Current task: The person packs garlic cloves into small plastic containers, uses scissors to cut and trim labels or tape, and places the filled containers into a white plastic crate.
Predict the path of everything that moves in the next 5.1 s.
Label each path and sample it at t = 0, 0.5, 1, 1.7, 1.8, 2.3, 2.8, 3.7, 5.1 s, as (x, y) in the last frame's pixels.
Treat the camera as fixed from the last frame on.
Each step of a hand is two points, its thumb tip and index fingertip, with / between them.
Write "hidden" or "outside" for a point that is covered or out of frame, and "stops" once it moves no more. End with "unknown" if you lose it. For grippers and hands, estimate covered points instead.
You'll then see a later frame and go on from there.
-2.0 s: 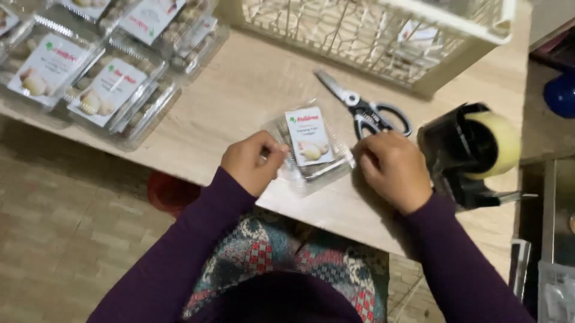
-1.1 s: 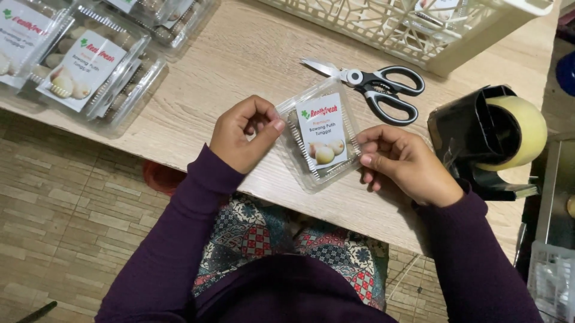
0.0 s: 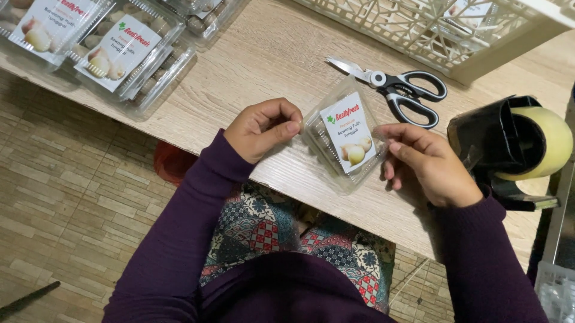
clear labeled garlic container: (347, 135) (351, 130) (359, 136) (375, 149) (375, 149) (370, 148) (370, 148) (371, 146) (371, 141)
clear tape scrap: (313, 117) (318, 110) (321, 130) (336, 171) (334, 168) (345, 174) (332, 172) (339, 174) (339, 167)
left hand: (298, 127)/(299, 128) (303, 119)/(302, 129) (306, 140)/(305, 144) (331, 168)/(327, 169) (328, 163)/(323, 164) (341, 171)/(334, 164) (328, 164)/(320, 171) (342, 169)/(330, 156) (339, 156)/(324, 158)
right hand: (391, 147)/(377, 134) (401, 137)/(390, 120) (411, 133)/(399, 116) (364, 170)/(361, 177) (364, 171)/(361, 178) (365, 173)/(363, 178) (351, 175)/(356, 181) (351, 176)/(359, 174) (367, 167)/(366, 176)

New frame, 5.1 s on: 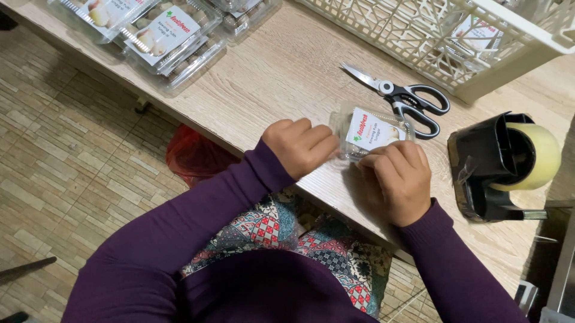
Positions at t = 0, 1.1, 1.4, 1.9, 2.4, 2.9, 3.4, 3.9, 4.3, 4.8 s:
clear labeled garlic container: (372, 135) (355, 126) (360, 126) (354, 126) (373, 122) (372, 127) stops
clear tape scrap: (340, 154) (334, 150) (333, 149) (294, 144) (240, 139) (341, 189) (349, 173) hidden hidden hidden
left hand: (341, 144)/(326, 146) (339, 165)/(329, 165) (323, 151)/(311, 150) (280, 141)/(271, 144) (241, 147)/(245, 123) (340, 198)/(341, 157) (345, 177)/(341, 164) (302, 187)/(305, 140) (297, 112)/(295, 113) (302, 112)/(298, 117)
right hand: (365, 157)/(364, 166) (354, 169)/(358, 176) (363, 166)/(366, 175) (365, 164)/(366, 172) (388, 162)/(397, 174) (354, 191)/(344, 182) (370, 180)/(355, 163) (535, 203)/(502, 197) (528, 63)/(535, 65) (494, 90)/(488, 92)

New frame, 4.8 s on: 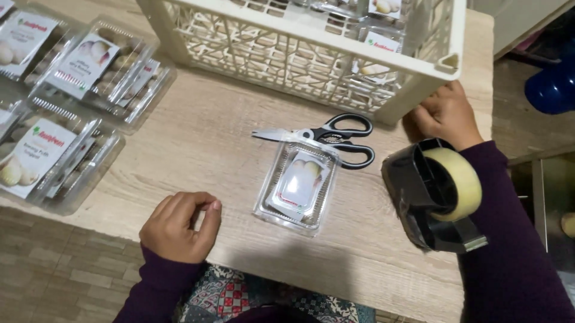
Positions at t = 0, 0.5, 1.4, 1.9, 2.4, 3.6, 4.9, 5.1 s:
clear labeled garlic container: (297, 186) (297, 186) (272, 185) (268, 185) (266, 189) (282, 204) stops
left hand: (214, 200)/(214, 204) (211, 200)/(211, 206) (249, 225)/(273, 167) (257, 232)/(237, 157) (252, 237)/(235, 158) (445, 278)/(437, 236) (427, 259)/(422, 240) (438, 266)/(430, 258)
right hand: (414, 105)/(410, 107) (435, 88)/(430, 94) (441, 89)/(437, 85) (437, 95)/(437, 88) unknown

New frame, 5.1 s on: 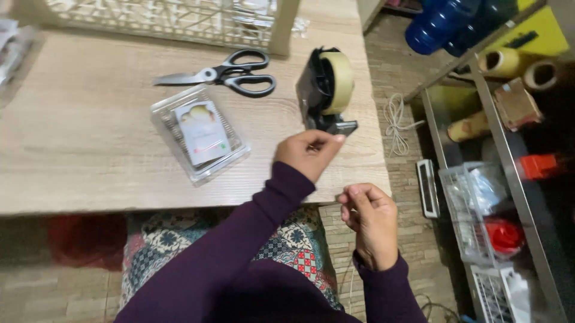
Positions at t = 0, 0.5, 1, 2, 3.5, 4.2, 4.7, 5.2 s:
clear tape strip: (346, 163) (340, 167) (316, 202) (233, 243) (220, 179) (203, 175) (205, 182) (202, 173)
left hand: (340, 143)/(335, 142) (343, 142)/(342, 146) (302, 184)/(304, 172) (213, 229)/(205, 216) (195, 168)/(183, 166) (166, 171)/(166, 172) (166, 180)/(144, 170) (164, 172)/(140, 157)
right hand: (352, 185)/(347, 190) (347, 183)/(345, 190) (322, 207)/(323, 207) (259, 254)/(261, 254) (245, 182)/(252, 182) (239, 172)/(236, 174) (239, 181)/(248, 164) (240, 171)/(246, 162)

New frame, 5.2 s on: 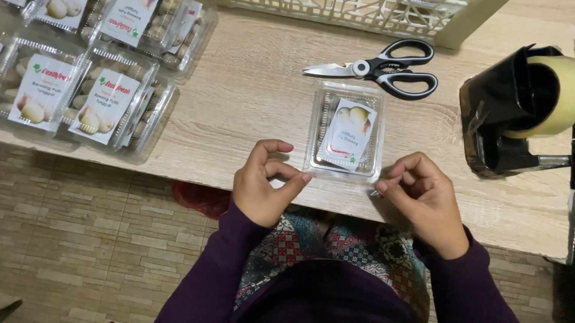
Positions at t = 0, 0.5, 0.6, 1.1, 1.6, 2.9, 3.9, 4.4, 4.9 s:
clear tape strip: (343, 181) (343, 180) (343, 180) (342, 179) (341, 178) (351, 173) stops
left hand: (309, 175)/(288, 154) (309, 173)/(292, 161) (309, 173)/(293, 162) (308, 173)/(299, 168) (307, 172)/(308, 170) (367, 176)/(374, 131) (357, 178)/(376, 142) (350, 176)/(376, 142) (345, 177)/(371, 142)
right hand: (381, 186)/(392, 179) (378, 182)/(390, 176) (377, 182)/(390, 175) (376, 181)/(389, 176) (375, 180)/(388, 177) (368, 173)/(386, 149) (372, 172)/(374, 178) (364, 180)/(370, 181) (359, 177)/(370, 182)

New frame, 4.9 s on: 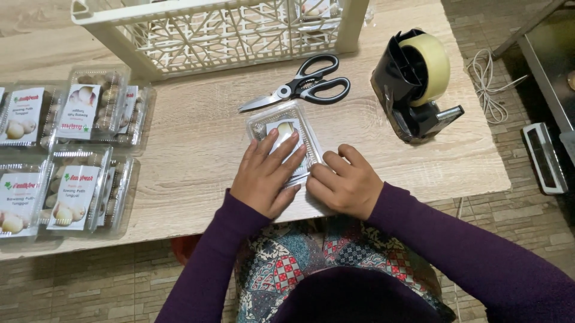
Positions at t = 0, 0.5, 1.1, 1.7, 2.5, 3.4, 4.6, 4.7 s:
clear labeled garlic container: (284, 144) (283, 146) (282, 148) (271, 155) (283, 164) (276, 155) (292, 111) (287, 109)
black and white scissors: (294, 90) (294, 90) (294, 90) (294, 90) (356, 117) (329, 95) (363, 40) (364, 39)
clear tape strip: (299, 181) (293, 181) (291, 183) (290, 189) hidden hidden hidden hidden
left hand: (299, 185)/(306, 148) (282, 186)/(298, 155) (279, 186)/(277, 189) (267, 193)/(265, 204) (293, 138)/(283, 118) (277, 115)/(266, 125) (276, 108)/(288, 101) (274, 102)/(282, 99)
right hand: (302, 181)/(316, 182) (300, 179)/(316, 182) (302, 178)/(313, 181) (330, 87)/(316, 78) (372, 169)/(357, 124) (309, 127)/(317, 101) (327, 65)/(350, 43) (327, 65)/(349, 42)

